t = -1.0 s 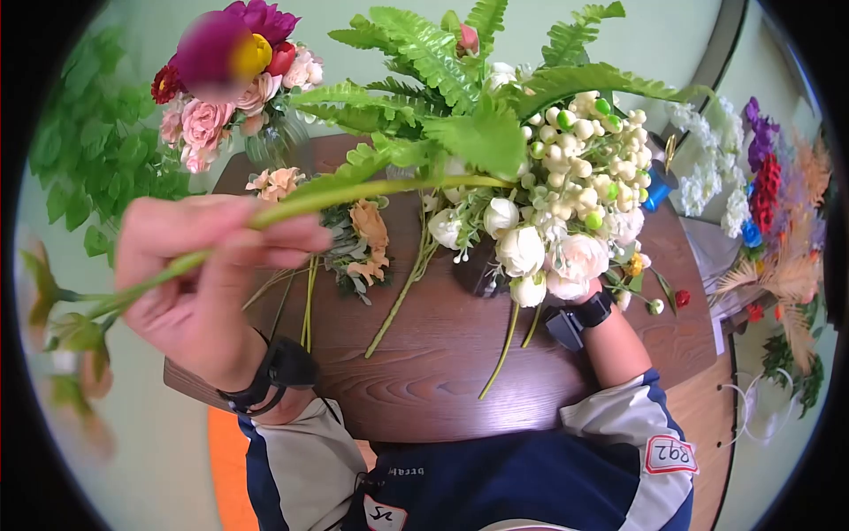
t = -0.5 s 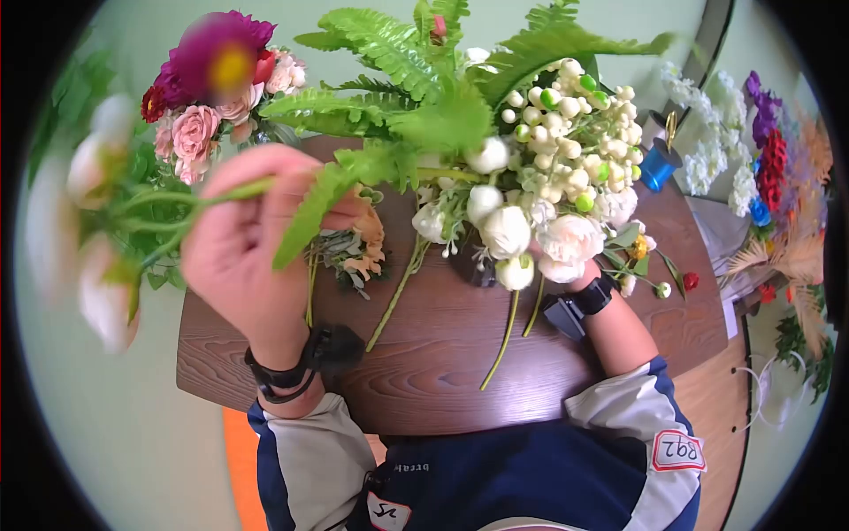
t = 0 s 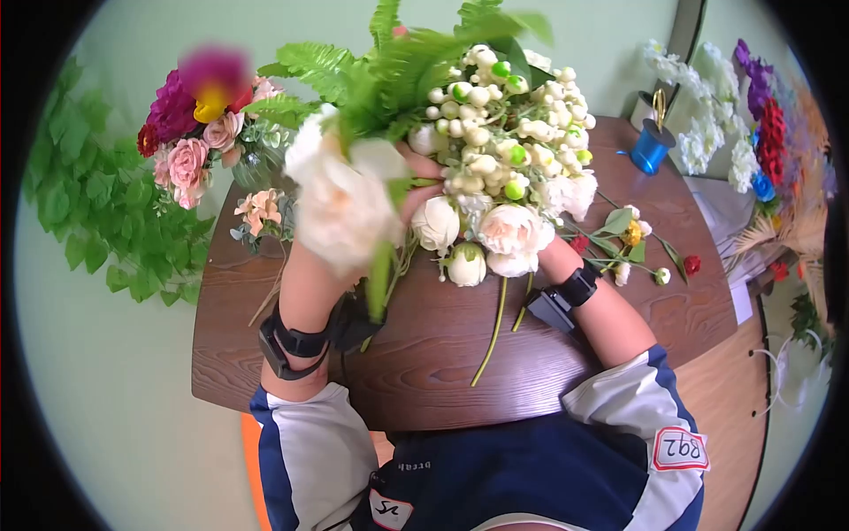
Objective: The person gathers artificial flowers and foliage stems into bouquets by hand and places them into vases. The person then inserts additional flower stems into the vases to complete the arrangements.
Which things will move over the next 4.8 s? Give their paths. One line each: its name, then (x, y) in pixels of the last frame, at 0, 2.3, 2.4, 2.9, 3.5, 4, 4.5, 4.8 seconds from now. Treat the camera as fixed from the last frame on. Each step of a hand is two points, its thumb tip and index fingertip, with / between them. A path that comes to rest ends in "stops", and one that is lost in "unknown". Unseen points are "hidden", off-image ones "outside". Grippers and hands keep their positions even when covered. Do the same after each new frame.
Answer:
white and blush peony stem: (352, 192) (421, 190) (409, 192) (368, 155) hidden hidden hidden hidden
white flower, berry and fern bouquet: (478, 139) (478, 139) (470, 146) (451, 164) (462, 124) (436, 138) (415, 129) (419, 130)
dark ribbed glass vase: hidden hidden hidden (472, 284) (479, 266) (464, 272) (469, 277) (459, 260)
dusty pink tulip: (399, 32) hidden hidden hidden (540, 41) (512, 43) (466, 39) (484, 41)
left hand: (393, 198)/(392, 176) (403, 238)/(404, 206) (380, 226)/(378, 205) (322, 193)/(314, 194) (498, 232)/(523, 194) (426, 220)/(469, 188) (489, 224)/(503, 223) (466, 226)/(487, 220)

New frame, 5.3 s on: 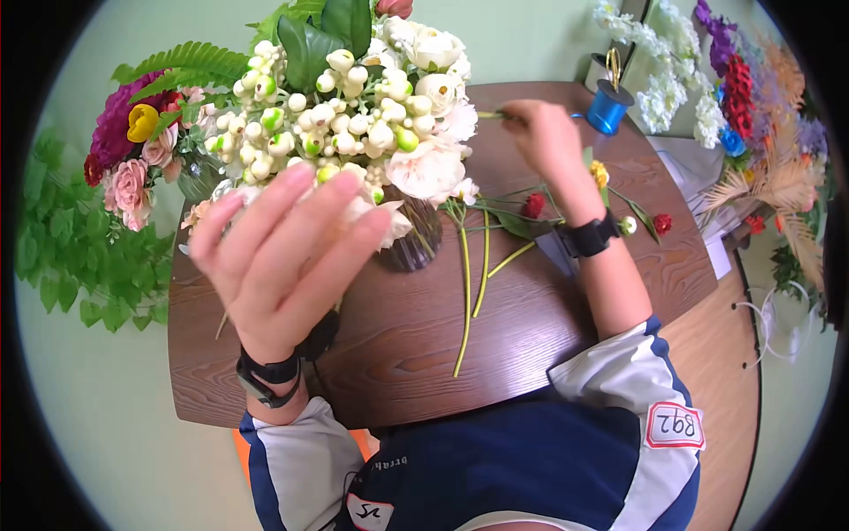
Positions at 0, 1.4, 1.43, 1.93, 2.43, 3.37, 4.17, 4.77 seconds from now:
white bud spray with feathery leaves: hidden (278, 304) (274, 299) (185, 250) (345, 291) (340, 351) stops
short blush peony stem: (486, 246) (486, 246) (486, 246) (508, 186) (522, 145) (614, 81) (454, 218) (454, 218)
long blush peony stem: (466, 265) (466, 265) (466, 265) (502, 267) (504, 221) stops
small red flower stem: (497, 115) (483, 145) (483, 145) (483, 145) (483, 145) (483, 145) (487, 125) (492, 102)
small pale rosebud stem: (535, 177) (535, 177) (535, 177) (535, 177) (535, 177) (535, 177) (527, 149) (644, 137)
left hand: (351, 221)/(379, 213) (279, 229)/(281, 207) (277, 229)/(279, 213) (165, 244)/(162, 244) (309, 231)/(295, 203) unknown
right hand: (512, 123)/(505, 113) (455, 225)/(466, 212) (457, 232)/(467, 217) (487, 209)/(479, 203) (535, 105)/(542, 85) (617, 85)/(612, 79) (548, 158)/(547, 152) (527, 108)/(519, 94)

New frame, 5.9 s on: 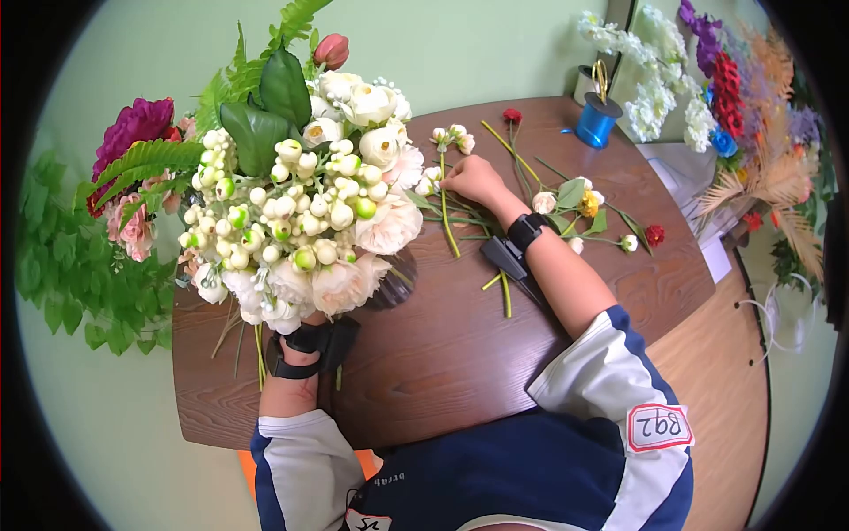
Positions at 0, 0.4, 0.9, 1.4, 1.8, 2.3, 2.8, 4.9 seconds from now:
short blush peony stem: (443, 183) (452, 169) (444, 157) (444, 157) (444, 157) (444, 157) hidden hidden
long blush peony stem: (490, 235) (490, 235) (490, 235) (459, 246) (469, 243) (672, 94) (667, 68) (235, 195)
right hand: (443, 184)/(452, 183) (462, 173)/(468, 183) (461, 210)/(473, 205) (446, 212)/(456, 217) (453, 205)/(459, 200) (738, 126)/(699, 96) unknown

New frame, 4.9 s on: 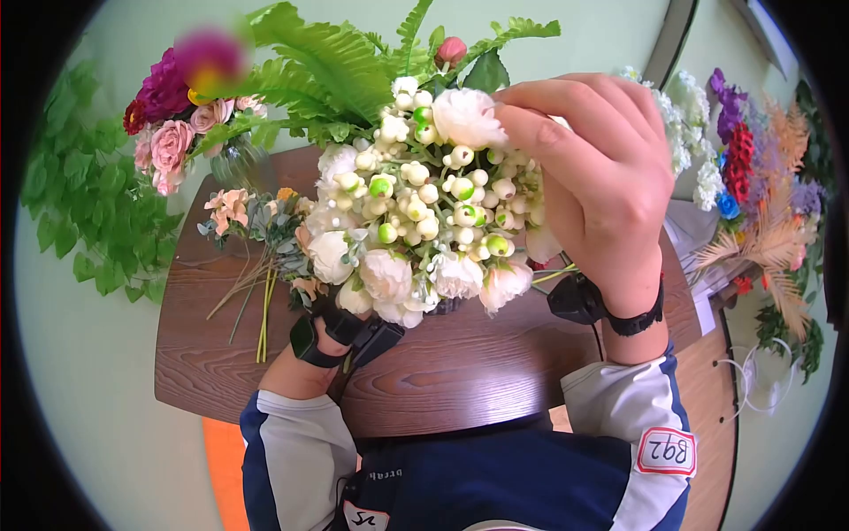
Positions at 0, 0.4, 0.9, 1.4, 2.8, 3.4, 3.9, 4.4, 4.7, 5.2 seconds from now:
white flower, berry and fern bouquet: hidden hidden hidden hidden hidden hidden (422, 185) (411, 171) (420, 175) (410, 187)
dark ribbed glass vase: hidden hidden hidden hidden hidden hidden hidden (456, 292) (460, 286) (441, 264)
long blush peony stem: (471, 119) (428, 129) (472, 94) (486, 99) hidden hidden (410, 164) (412, 130) (424, 138) (434, 148)
dusty pink tulip: hidden hidden hidden hidden (528, 70) (610, 105) (595, 114) (593, 134) (600, 148) (565, 108)
right hand: (543, 136)/(520, 117) (519, 149)/(467, 120) (500, 168)/(480, 134) (494, 218)/(474, 140) (499, 95)/(483, 110) (536, 115)/(530, 132) (524, 130)/(515, 121) (519, 151)/(514, 138) (516, 162)/(510, 145) (551, 158)/(518, 144)

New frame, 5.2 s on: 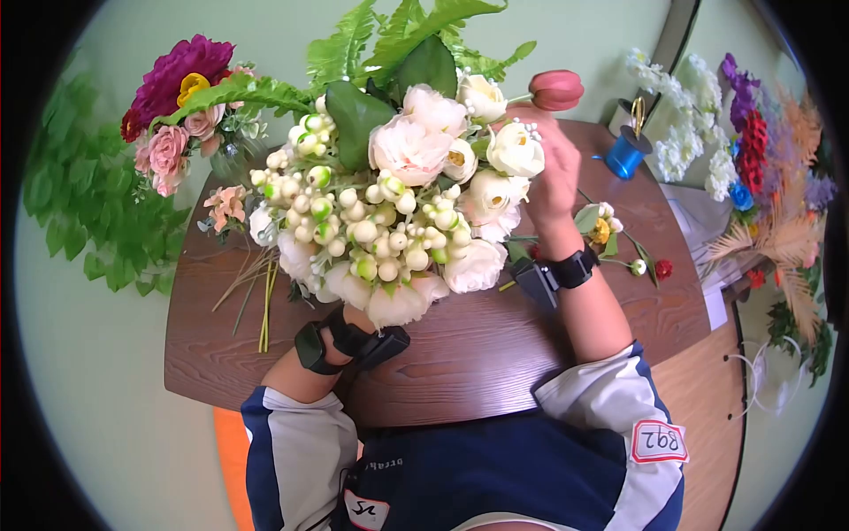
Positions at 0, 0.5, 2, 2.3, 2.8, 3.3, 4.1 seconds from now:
white flower, berry and fern bouquet: (391, 179) (378, 126) (384, 123) (380, 125) (387, 126) stops
dark ribbed glass vase: (432, 255) (422, 236) (421, 231) (420, 229) (426, 228) stops
long blush peony stem: (417, 138) (412, 72) (399, 72) stops
small pale rosebud stem: hidden (555, 222) (555, 222) (555, 222) (555, 222) (555, 222) (502, 210)
yellow flower stem with leaf: (600, 231) (600, 231) (600, 231) (596, 221) (622, 164) (439, 316) (369, 299)
dusty pink tulip: (556, 90) (491, 42) stops
left hand: (436, 246)/(418, 209) (432, 206)/(414, 178) (427, 212)/(411, 194) (425, 212)/(411, 190) (426, 204)/(399, 179) (477, 257)/(476, 231) (441, 245)/(446, 261)
right hand: (538, 145)/(505, 131) (581, 309)/(578, 287) (692, 190)/(670, 178) (601, 234)/(589, 210) (596, 168)/(594, 148) (564, 277)/(523, 203) (523, 224)/(515, 224)

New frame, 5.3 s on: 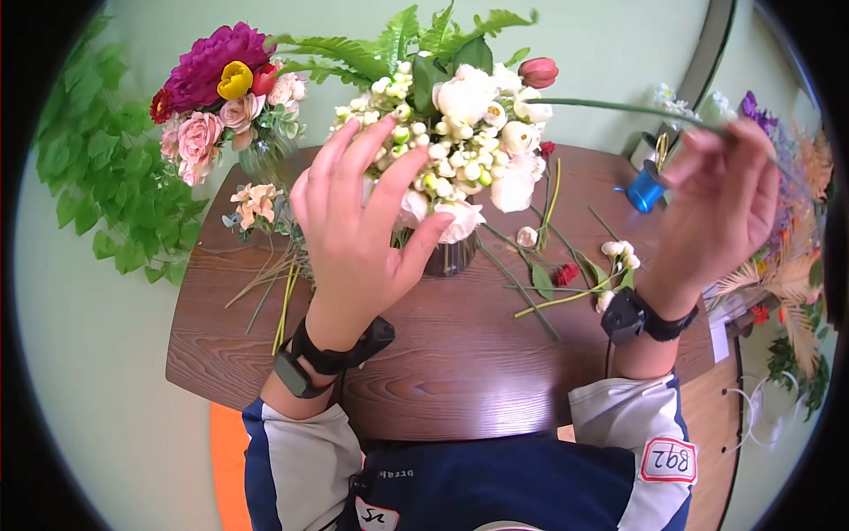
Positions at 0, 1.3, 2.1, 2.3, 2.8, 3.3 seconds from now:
yellow flower stem with leaf: (816, 199) (239, 151) (441, 144) (435, 145) (452, 100) (459, 136)
left hand: (448, 211)/(423, 154) (444, 218)/(429, 163) (445, 225)/(427, 178) (448, 223)/(430, 172) (442, 218)/(428, 162) (446, 220)/(432, 170)
right hand: (755, 153)/(724, 117) (442, 122)/(434, 94) (462, 153)/(460, 116) (447, 174)/(437, 121) (484, 98)/(487, 67) (461, 144)/(445, 123)

